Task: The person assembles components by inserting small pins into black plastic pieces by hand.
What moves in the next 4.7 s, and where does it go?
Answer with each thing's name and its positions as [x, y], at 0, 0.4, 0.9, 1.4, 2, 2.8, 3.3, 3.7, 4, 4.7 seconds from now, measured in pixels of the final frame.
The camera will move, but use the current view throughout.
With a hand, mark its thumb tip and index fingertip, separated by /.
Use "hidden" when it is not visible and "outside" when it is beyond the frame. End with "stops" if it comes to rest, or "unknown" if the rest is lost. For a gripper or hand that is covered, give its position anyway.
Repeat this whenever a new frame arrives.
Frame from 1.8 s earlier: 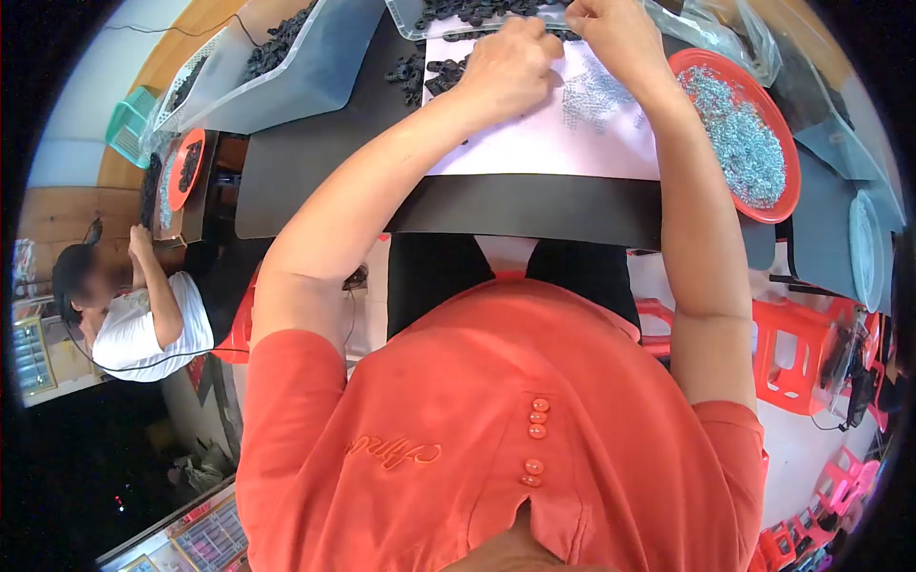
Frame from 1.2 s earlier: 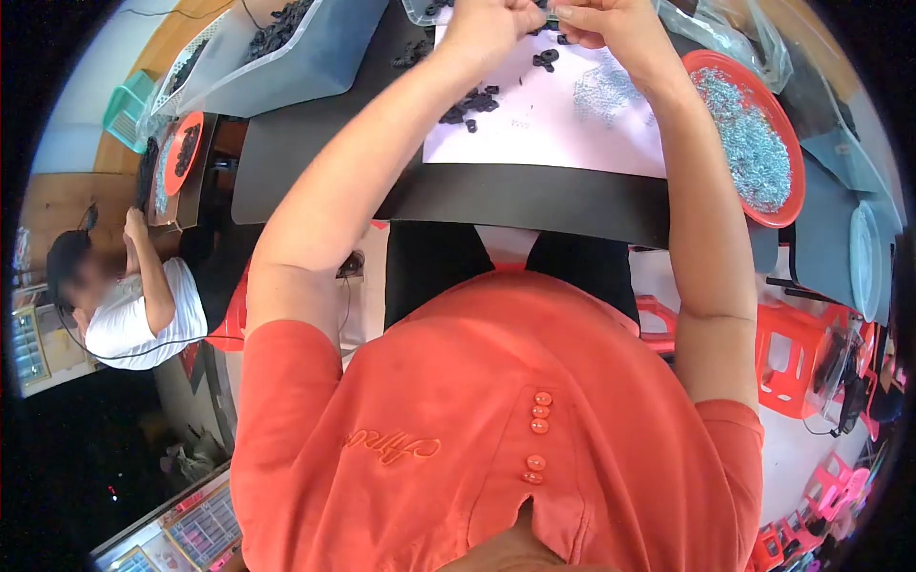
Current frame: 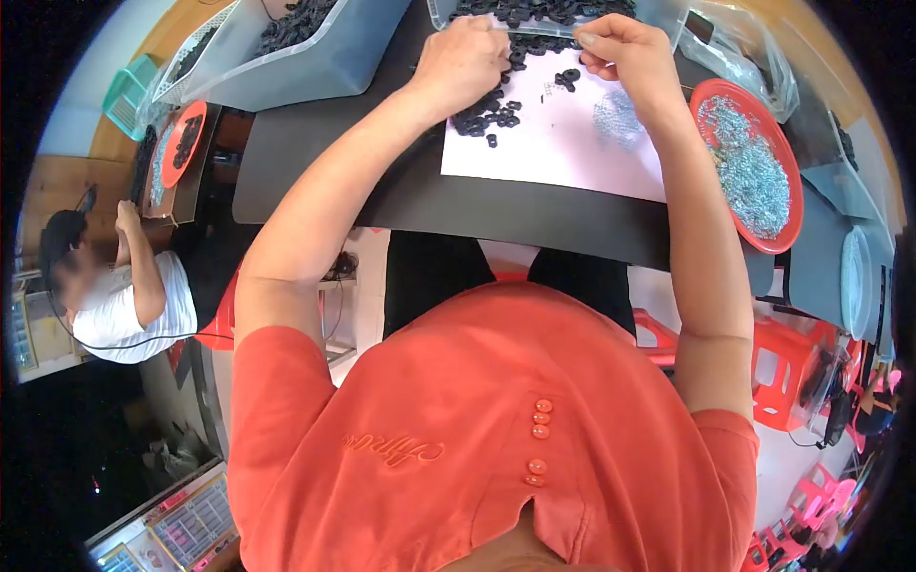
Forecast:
small black plastic piece: [571, 74] [567, 52] [560, 21] [566, 37] [537, 38] [525, 17] [526, 21] [556, 33] [563, 37] [565, 46]
left hand: [506, 60]/[498, 51] [581, 79]/[568, 65] [542, 11]/[555, 24] [553, 33]/[569, 35] [533, 35]/[533, 33] [514, 13]/[516, 13] [511, 15]/[513, 14] [547, 34]/[549, 36] [555, 39]/[556, 42] [559, 43]/[562, 47]
right hand: [584, 36]/[580, 37] [603, 30]/[598, 32] [586, 21]/[575, 15] [576, 23]/[568, 17] [572, 73]/[561, 69] [504, 65]/[502, 56] [509, 65]/[505, 55] [575, 20]/[566, 29] [581, 24]/[570, 31] [590, 22]/[581, 22]

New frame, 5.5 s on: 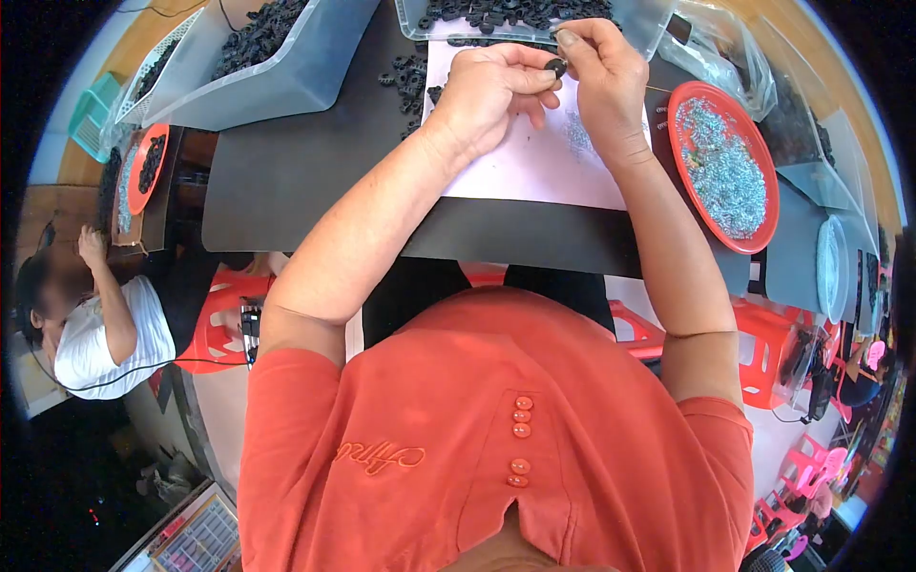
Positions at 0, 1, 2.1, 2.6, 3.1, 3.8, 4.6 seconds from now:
small black plastic piece: [555, 67] [537, 53] [535, 60] [534, 62] [536, 65] [534, 52] [534, 54]
small metal pin: [555, 36] [546, 45] [539, 54] hidden hidden hidden hidden
left hand: [552, 70]/[556, 69] [531, 54]/[536, 54] [529, 60]/[530, 64] [531, 62]/[530, 66] [529, 66]/[529, 68] [530, 61]/[528, 63] [524, 63]/[518, 63]
right hand: [567, 36]/[562, 33] [559, 40]/[550, 47] [546, 52]/[543, 62] [547, 57]/[541, 62] [549, 65]/[543, 64] [542, 57]/[548, 53] [537, 66]/[551, 63]

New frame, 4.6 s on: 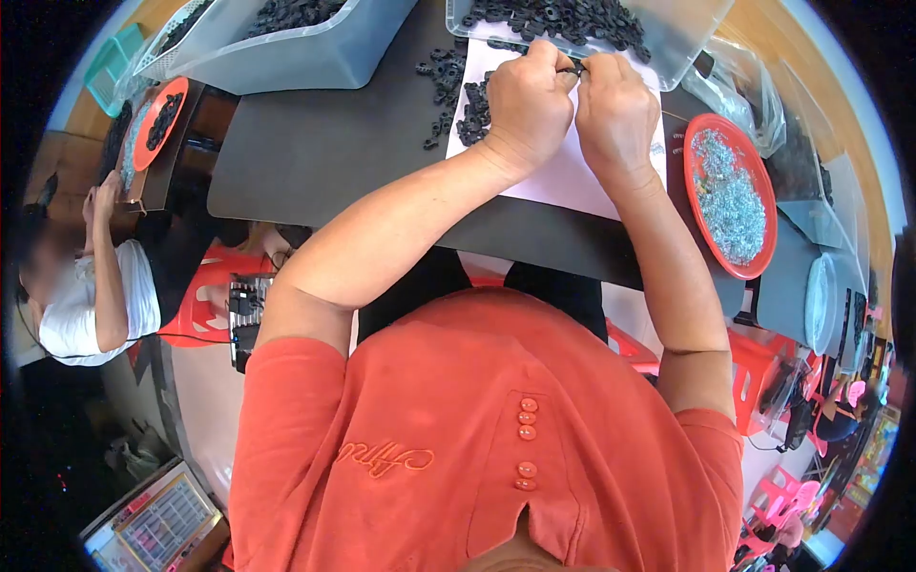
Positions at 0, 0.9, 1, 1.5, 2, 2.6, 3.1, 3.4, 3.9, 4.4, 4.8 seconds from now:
small black plastic piece: [577, 67] [576, 79] [577, 79] [574, 86] [572, 75] [574, 78] [571, 76] [571, 74] [576, 72] [574, 75] [580, 66]
left hand: [566, 74]/[560, 73] [577, 80]/[575, 83] [578, 82]/[575, 84] [575, 85]/[571, 89] [569, 81]/[564, 83] [573, 81]/[570, 85] [566, 80]/[564, 86] [563, 81]/[557, 82] [567, 76]/[560, 71] [567, 81]/[560, 76] [573, 73]/[573, 74]

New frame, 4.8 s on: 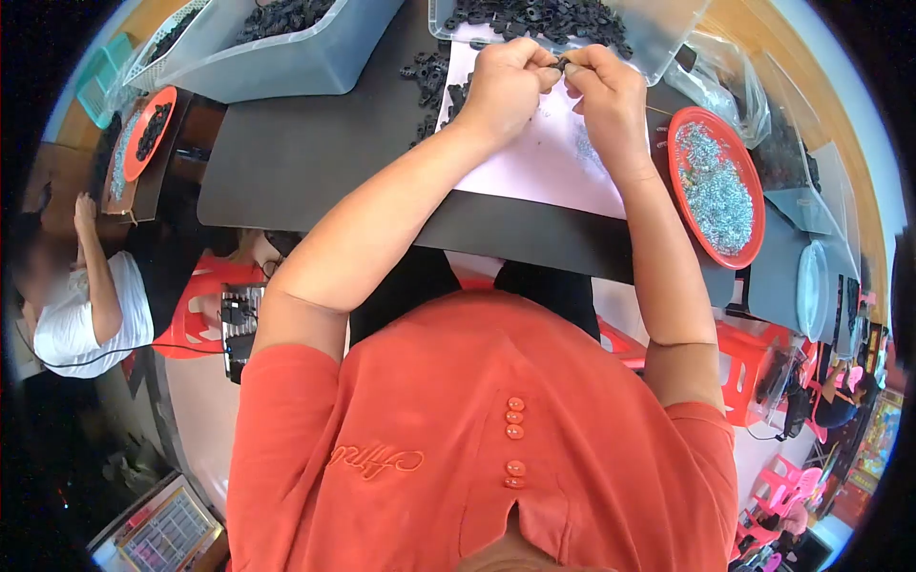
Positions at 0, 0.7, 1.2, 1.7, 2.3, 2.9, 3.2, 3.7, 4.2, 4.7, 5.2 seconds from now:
small black plastic piece: [561, 64] [567, 67] [568, 68] [566, 65] [564, 65] [565, 69] [565, 71] [560, 74] [559, 65] [563, 61] [563, 39]
left hand: [555, 71]/[555, 73] [564, 70]/[563, 71] [566, 71]/[563, 69] [563, 67]/[562, 68] [559, 68]/[559, 67] [561, 72]/[561, 73] [562, 74]/[560, 77] [552, 79]/[553, 81] [553, 68]/[554, 72] [557, 63]/[558, 70] [559, 36]/[555, 46]
right hand: [573, 67]/[568, 67] [582, 63]/[570, 61] [587, 67]/[576, 65] [586, 63]/[576, 64] [584, 67]/[569, 64] [585, 69]/[568, 68] [579, 69]/[573, 63] [567, 78]/[571, 71] [562, 73]/[563, 60] [554, 75]/[573, 58] [555, 62]/[576, 36]

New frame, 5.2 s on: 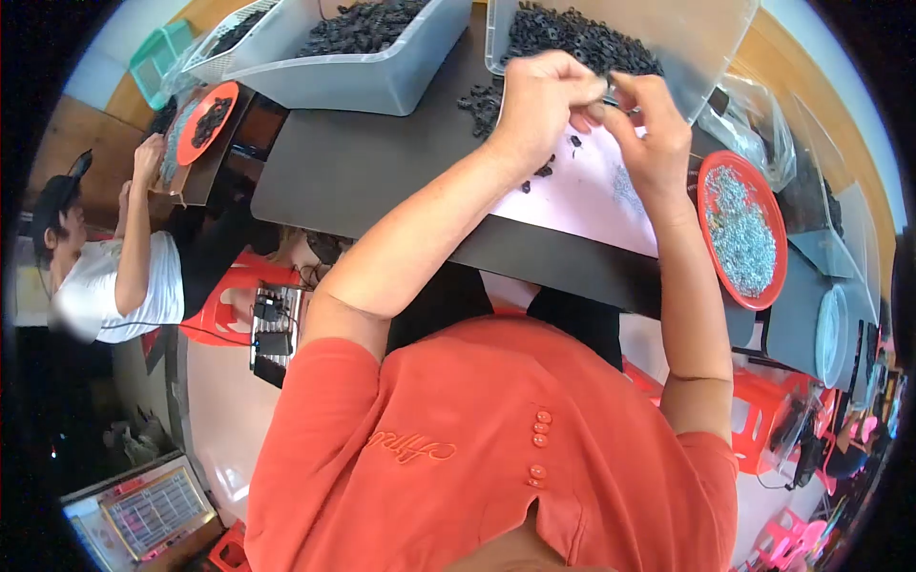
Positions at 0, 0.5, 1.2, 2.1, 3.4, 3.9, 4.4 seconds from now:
left hand: [602, 83]/[599, 92] outside outside unknown

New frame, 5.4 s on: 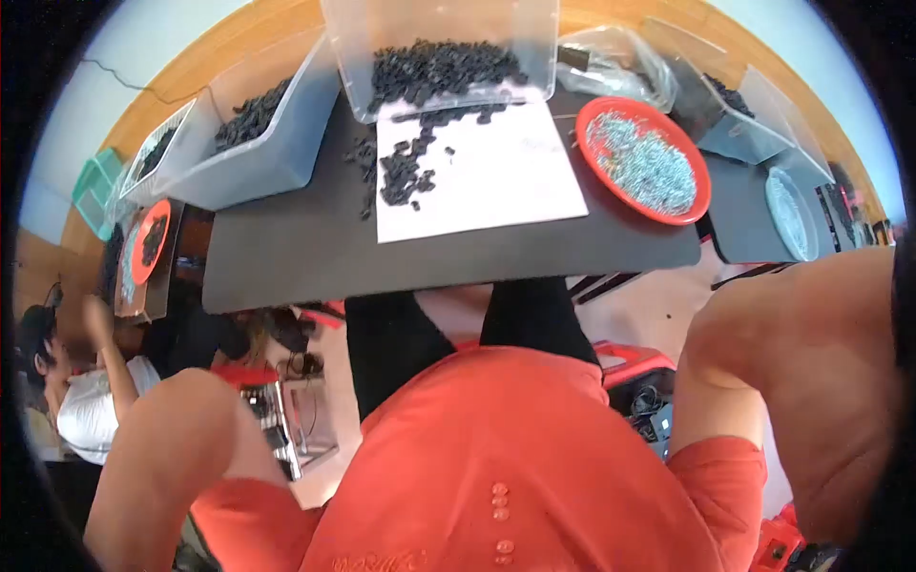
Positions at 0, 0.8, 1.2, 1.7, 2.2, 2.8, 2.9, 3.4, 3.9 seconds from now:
small black plastic piece: hidden hidden hidden hidden hidden [453, 116] [452, 119] [411, 110] [417, 116]
right hand: [817, 528]/[811, 549] [508, 106]/[510, 110] [479, 94]/[480, 91] [485, 85]/[477, 80] [469, 101]/[463, 103] [463, 104]/[458, 105] [460, 107]/[455, 108] [445, 146]/[437, 136] [444, 156]/[438, 151]

